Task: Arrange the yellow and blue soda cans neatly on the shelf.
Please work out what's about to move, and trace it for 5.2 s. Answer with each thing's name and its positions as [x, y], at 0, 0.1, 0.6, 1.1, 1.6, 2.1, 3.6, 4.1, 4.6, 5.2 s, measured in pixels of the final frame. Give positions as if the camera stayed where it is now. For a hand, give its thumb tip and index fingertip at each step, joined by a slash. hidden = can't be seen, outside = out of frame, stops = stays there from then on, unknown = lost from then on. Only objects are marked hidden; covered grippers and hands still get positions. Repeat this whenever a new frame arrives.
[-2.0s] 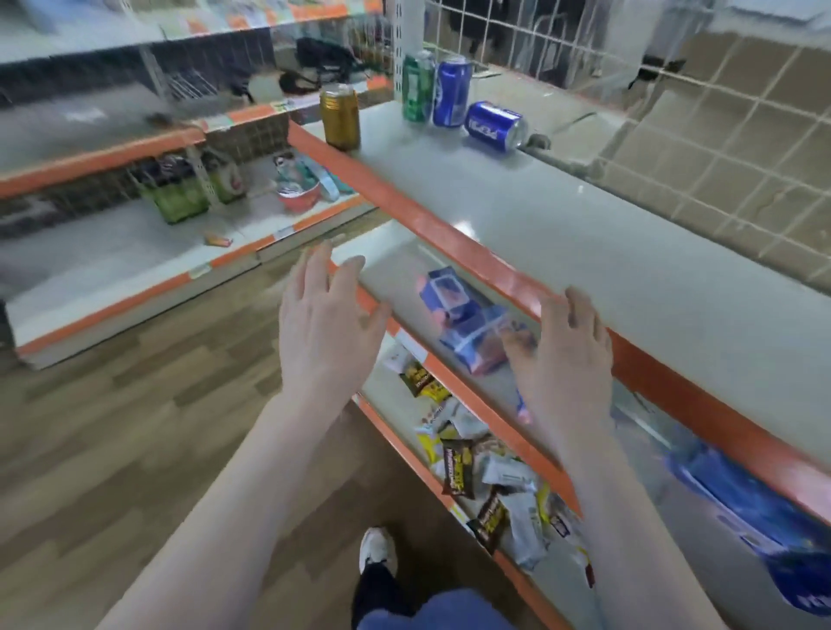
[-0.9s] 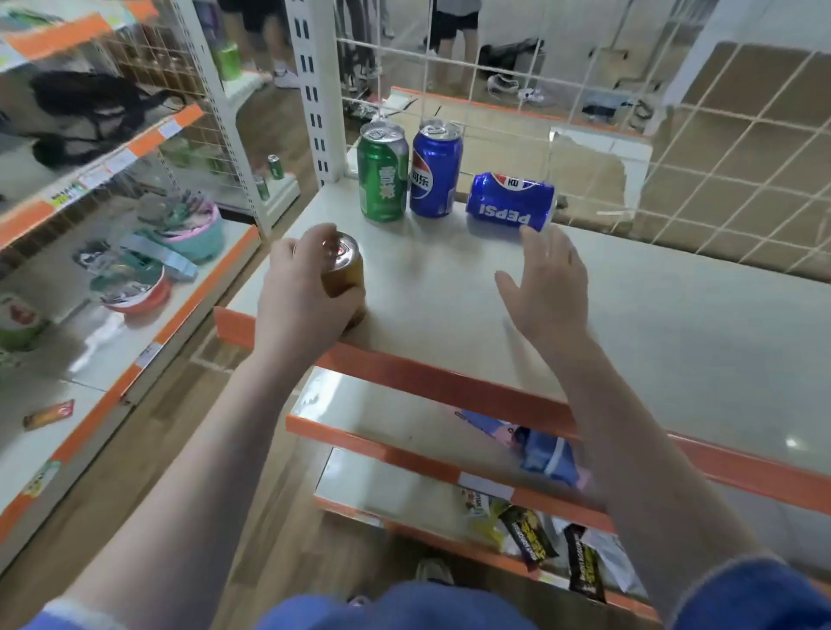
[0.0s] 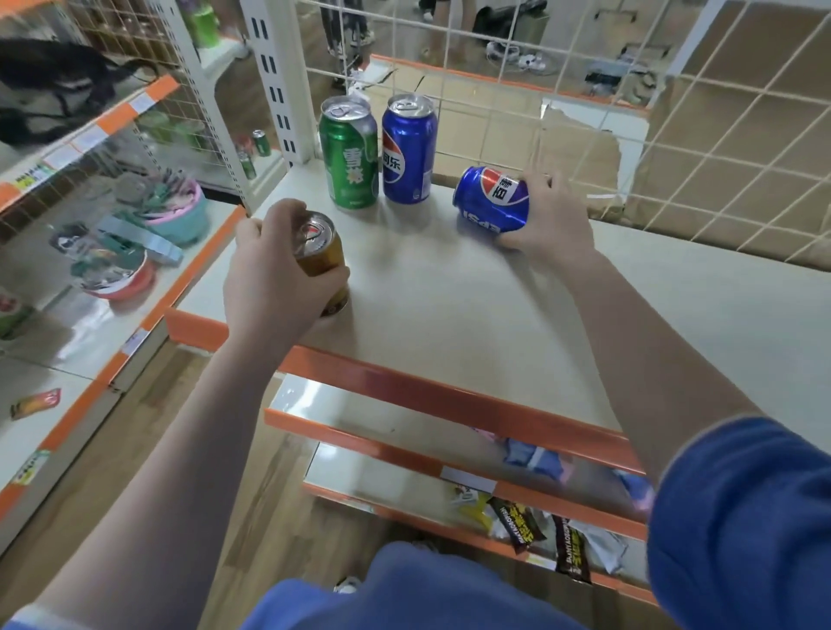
yellow soda can: [321, 262] [322, 262] [325, 262] [319, 265] [342, 265] [338, 264] outside outside outside outside
blue Pepsi can: [493, 201] [506, 211] [524, 253] [527, 253] [551, 276] [551, 271] outside outside outside outside
left hand: [343, 266]/[302, 205] [343, 266]/[302, 204] [344, 266]/[303, 205] [341, 262]/[312, 203] [372, 274]/[347, 217] [363, 284]/[330, 222] outside outside outside outside
right hand: [500, 235]/[521, 182] [507, 248]/[534, 195] [498, 264]/[529, 228] [473, 218]/[505, 190] [533, 277]/[549, 214] [531, 285]/[559, 204] outside outside outside outside

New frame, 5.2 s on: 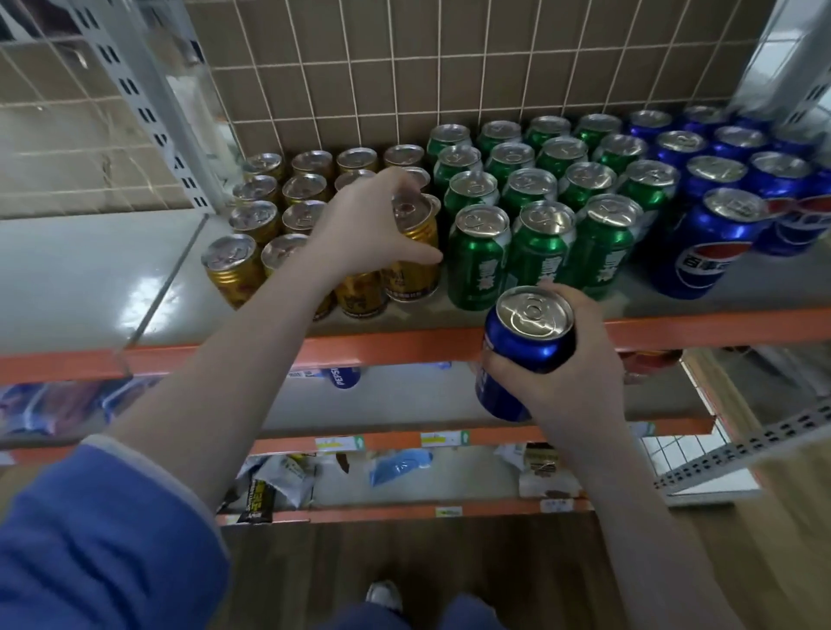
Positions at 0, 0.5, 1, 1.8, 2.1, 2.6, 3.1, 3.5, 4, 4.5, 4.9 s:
yellow soda can: [412, 247] [421, 270] [418, 272] [412, 268] stops
blue Pepsi can: [523, 351] [540, 336] [550, 327] [603, 338] [737, 327] outside [814, 242] [809, 248] [813, 246] [808, 247] [797, 239]
left hand: [443, 250]/[416, 188] [454, 271]/[406, 218] [440, 264]/[417, 231] [460, 272]/[444, 223] [566, 266]/[556, 212] [711, 277]/[677, 230] [697, 289]/[670, 241] [695, 305]/[678, 259] [690, 332]/[642, 319] stops
right hand: [480, 367]/[533, 295] [495, 350]/[542, 281] [509, 338]/[558, 273] [560, 335]/[629, 283] [689, 320]/[777, 268] outside [783, 252]/[807, 187] [795, 214]/[810, 200] [805, 230]/[780, 198] [790, 211]/[806, 191] [781, 200]/[801, 186]

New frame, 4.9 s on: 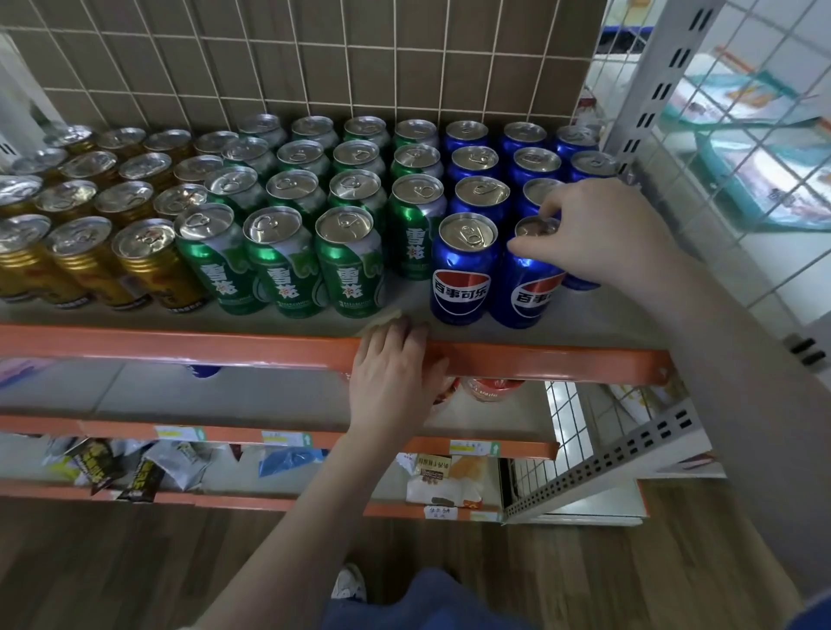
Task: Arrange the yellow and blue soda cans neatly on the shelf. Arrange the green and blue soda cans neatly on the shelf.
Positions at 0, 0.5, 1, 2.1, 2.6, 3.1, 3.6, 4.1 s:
left hand: [440, 360]/[416, 342] [433, 372]/[415, 336] [327, 365]/[291, 332] outside outside outside outside outside
right hand: [509, 232]/[548, 219] [510, 226]/[549, 221] [459, 289]/[473, 254] outside outside outside outside outside

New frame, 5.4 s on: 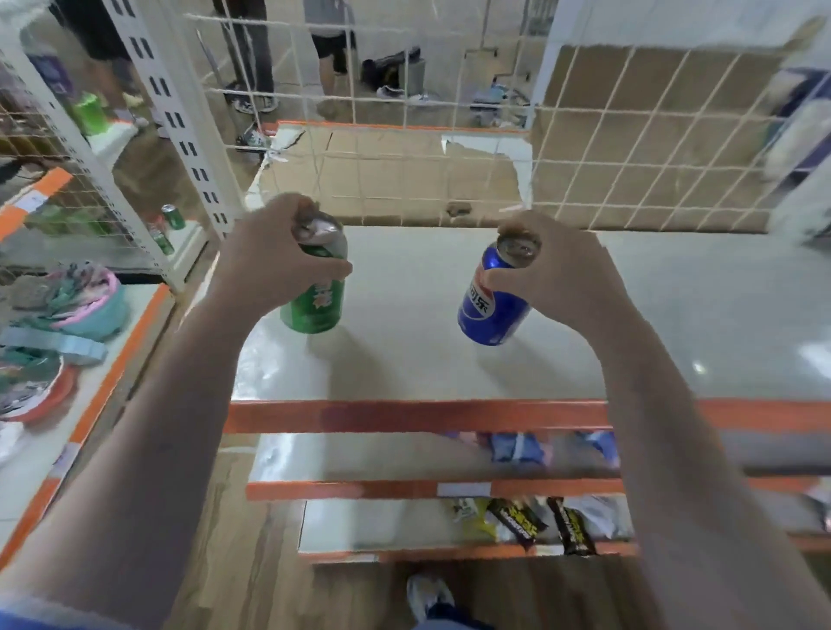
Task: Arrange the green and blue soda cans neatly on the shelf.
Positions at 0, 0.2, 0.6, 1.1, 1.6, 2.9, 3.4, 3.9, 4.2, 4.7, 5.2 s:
green Sprite can: [314, 277] [403, 300] [732, 357] outside outside outside outside outside outside stops
blue Pepsi can: [497, 291] [622, 358] outside outside outside outside outside outside outside outside outside
left hand: [351, 264]/[318, 207] [451, 297]/[418, 232] [825, 368]/[789, 286] outside outside outside outside outside outside outside outside
right hand: [485, 274]/[495, 232] [623, 343]/[639, 299] outside outside outside outside outside outside outside outside outside

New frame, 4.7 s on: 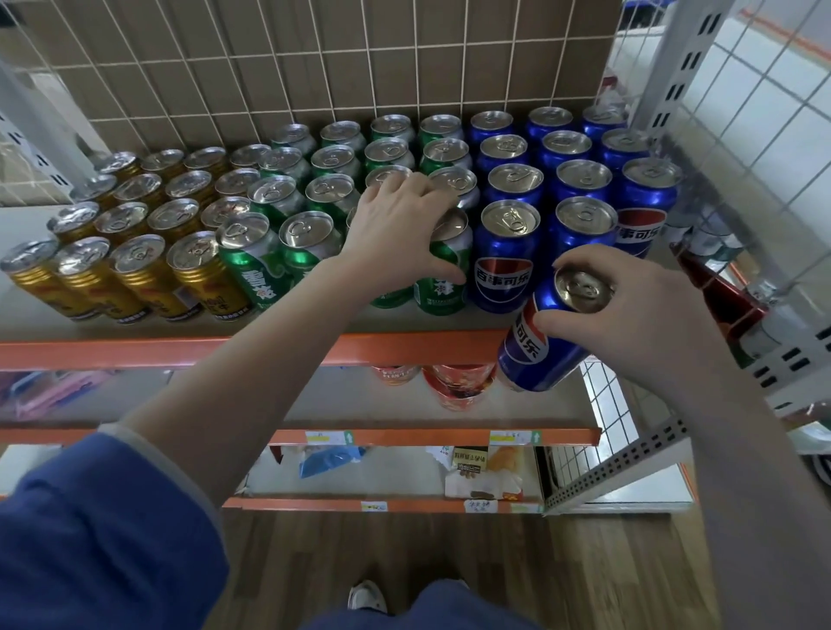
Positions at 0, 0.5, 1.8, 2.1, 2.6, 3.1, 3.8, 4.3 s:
green Sprite can: [444, 264] [445, 266] [471, 277] stops
blue Pepsi can: [551, 330] [545, 328] [687, 314] [697, 263] [666, 262] [667, 261] [652, 259] [650, 258]
left hand: [467, 271]/[454, 189] [456, 267]/[445, 206] [431, 276]/[430, 194] [477, 337]/[453, 263] [493, 368]/[463, 304] [475, 336]/[453, 265] [464, 262]/[443, 206] [463, 269]/[463, 191]
right hand: [537, 317]/[548, 268] [529, 306]/[540, 261] [664, 300]/[691, 240] [676, 264]/[694, 213] [661, 278]/[643, 215] [664, 233]/[694, 225] [647, 230]/[648, 194] [643, 232]/[647, 186]

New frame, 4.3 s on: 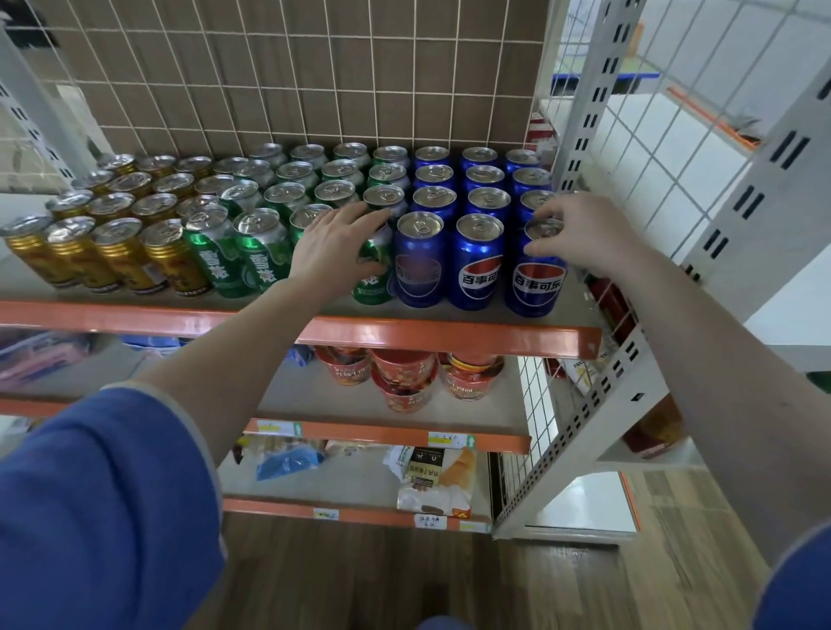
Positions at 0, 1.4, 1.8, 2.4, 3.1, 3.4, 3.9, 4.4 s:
left hand: [383, 264]/[385, 201] [428, 261]/[425, 204] [434, 259]/[431, 200] [430, 265]/[441, 205] [432, 258]/[439, 213] [429, 259]/[437, 214] [422, 250]/[437, 203] [421, 249]/[427, 194]
right hand: [522, 243]/[532, 210] [517, 216]/[543, 208] [513, 216]/[538, 205] [526, 186]/[540, 187] [523, 241]/[538, 218] [502, 235]/[515, 192] [470, 237]/[478, 224] [511, 201]/[518, 184]

